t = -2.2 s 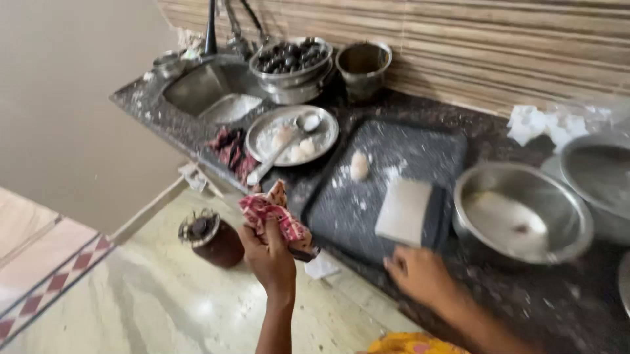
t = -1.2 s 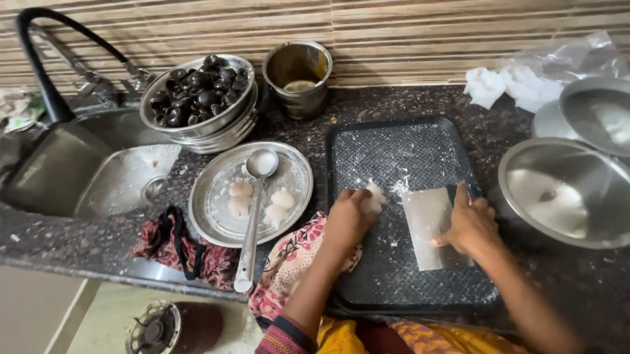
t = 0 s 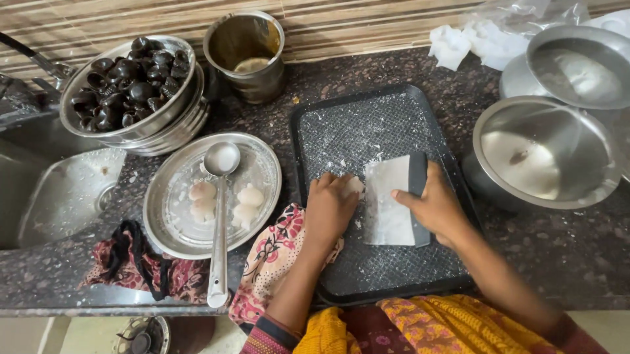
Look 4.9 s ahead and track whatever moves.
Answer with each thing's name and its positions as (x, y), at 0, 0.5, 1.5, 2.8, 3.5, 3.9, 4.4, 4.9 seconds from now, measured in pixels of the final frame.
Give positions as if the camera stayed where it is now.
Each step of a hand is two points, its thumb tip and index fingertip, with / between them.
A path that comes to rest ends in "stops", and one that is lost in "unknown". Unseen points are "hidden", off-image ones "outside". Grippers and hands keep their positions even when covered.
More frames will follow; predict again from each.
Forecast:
steel bench scraper with dark grip: (396, 201) (391, 190) (360, 168) (398, 180) (364, 169) (389, 179) (388, 178) (368, 170)
right hand: (396, 192)/(420, 161) (390, 188)/(406, 148) (360, 169)/(361, 139) (391, 177)/(406, 137) (362, 166)/(364, 136) (385, 173)/(397, 134) (375, 170)/(384, 136) (362, 165)/(367, 131)

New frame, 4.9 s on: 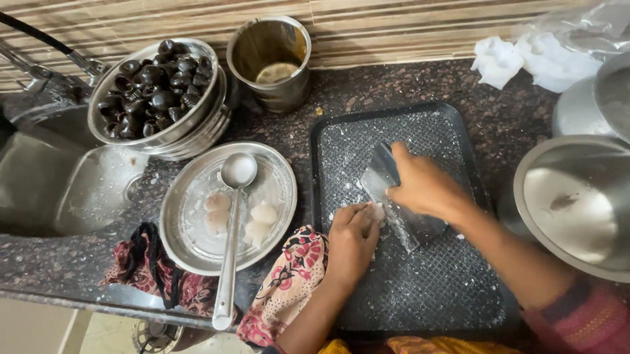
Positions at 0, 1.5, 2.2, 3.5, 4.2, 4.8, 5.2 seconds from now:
steel bench scraper with dark grip: (398, 197) (360, 174) (391, 197) (384, 179) (421, 205) (417, 204) (415, 208)
left hand: (374, 224)/(372, 207) (372, 224)/(356, 200) (370, 220)/(354, 196) (367, 224)/(359, 198) (383, 228)/(379, 210) (382, 233)/(360, 205) (379, 229)/(361, 211)
right hand: (391, 192)/(400, 154) (370, 175)/(369, 147) (391, 197)/(405, 158) (380, 173)/(392, 140) (414, 197)/(431, 154) (409, 202)/(430, 153) (411, 202)/(419, 162)

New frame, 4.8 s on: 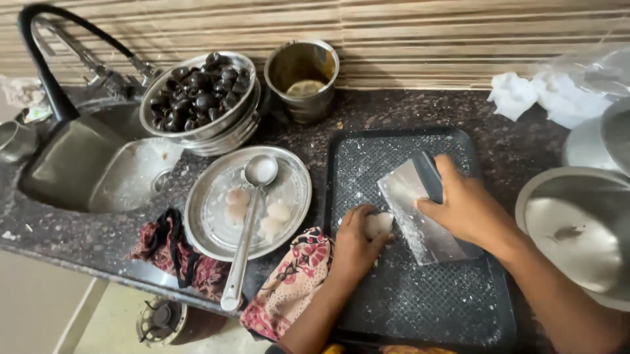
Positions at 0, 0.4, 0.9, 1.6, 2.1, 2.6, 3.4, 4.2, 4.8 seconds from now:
steel bench scraper with dark grip: (423, 208) (421, 212) (395, 198) (428, 217) (403, 192) (423, 203) (395, 190) (379, 178) (406, 207)
pale molded soap figure: (378, 224) (378, 222) (377, 217) (389, 213) (392, 215) (386, 214) (387, 214) (389, 216) (372, 219)
left hand: (389, 235)/(371, 207) (386, 230)/(371, 211) (386, 222)/(370, 198) (389, 227)/(385, 199) (393, 227)/(387, 201) (385, 225)/(379, 199) (391, 225)/(382, 199) (385, 229)/(381, 202) (373, 229)/(363, 201)
right hand: (416, 205)/(440, 163) (418, 207)/(428, 171) (407, 211)/(408, 176) (416, 206)/(427, 164) (404, 194)/(409, 159) (415, 198)/(427, 160) (402, 189)/(404, 155) (390, 180)/(390, 157) (405, 202)/(412, 170)

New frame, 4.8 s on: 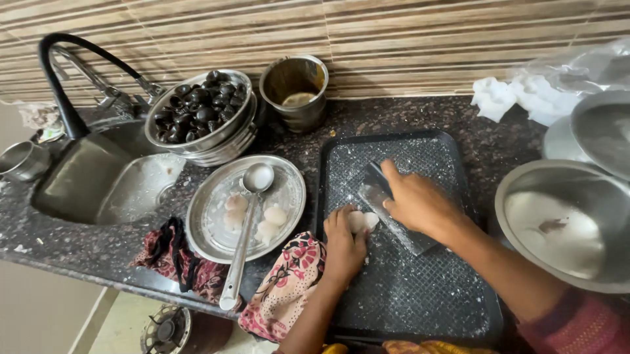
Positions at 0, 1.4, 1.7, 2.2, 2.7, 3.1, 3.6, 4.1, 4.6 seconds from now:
steel bench scraper with dark grip: (390, 207) (356, 194) (355, 192) (402, 209) (395, 209) (395, 204) (375, 199) (352, 184) (354, 184)
left hand: (363, 231)/(352, 205) (367, 230)/(353, 209) (366, 232)/(353, 210) (367, 232)/(360, 210) (378, 233)/(362, 211) (375, 236)/(363, 212) (376, 233)/(362, 210) (376, 231)/(360, 208) (375, 233)/(356, 211)
right hand: (388, 203)/(394, 173) (364, 190)/(357, 170) (365, 193)/(361, 171) (394, 202)/(409, 163) (388, 202)/(393, 172) (387, 199)/(394, 167) (378, 201)/(383, 176) (365, 190)/(363, 171) (361, 181)/(357, 160)

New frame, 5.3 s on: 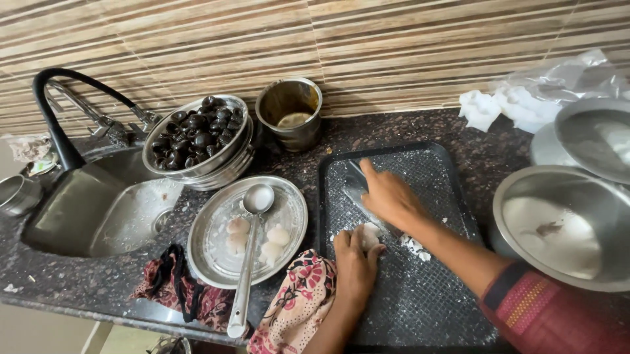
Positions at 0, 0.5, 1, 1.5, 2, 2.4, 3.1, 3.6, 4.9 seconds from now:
steel bench scraper with dark grip: (361, 192) (377, 195) (403, 218) (406, 223) (384, 212) (360, 195) (399, 220) (355, 192) (387, 206)
left hand: (382, 247)/(361, 225) (380, 244)/(359, 222) (386, 246)/(363, 221) (380, 241)/(363, 222) (379, 244)/(363, 222) (381, 241)/(362, 222) (381, 241)/(364, 221) (378, 243)/(361, 220) (369, 242)/(364, 218)
right hand: (367, 196)/(368, 169) (386, 225)/(387, 213) (414, 236)/(426, 226) (419, 243)/(428, 235) (395, 228)/(405, 220) (376, 214)/(382, 204) (409, 238)/(420, 232) (373, 213)/(378, 203) (396, 225)/(406, 219)

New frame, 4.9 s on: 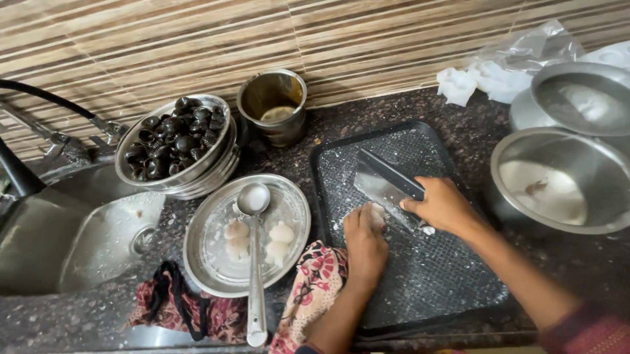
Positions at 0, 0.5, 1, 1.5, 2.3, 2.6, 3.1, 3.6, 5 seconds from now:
steel bench scraper with dark grip: (390, 187) (337, 161) (407, 196) (386, 185) (390, 181) (406, 194) (394, 188) (353, 175) (378, 180)
right hand: (402, 204)/(410, 197) (352, 172)/(358, 164) (417, 217)/(429, 210) (399, 204)/(408, 194) (402, 196)/(408, 187) (417, 213)/(426, 207) (406, 205)/(411, 199) (371, 195)/(378, 187) (395, 201)/(405, 190)

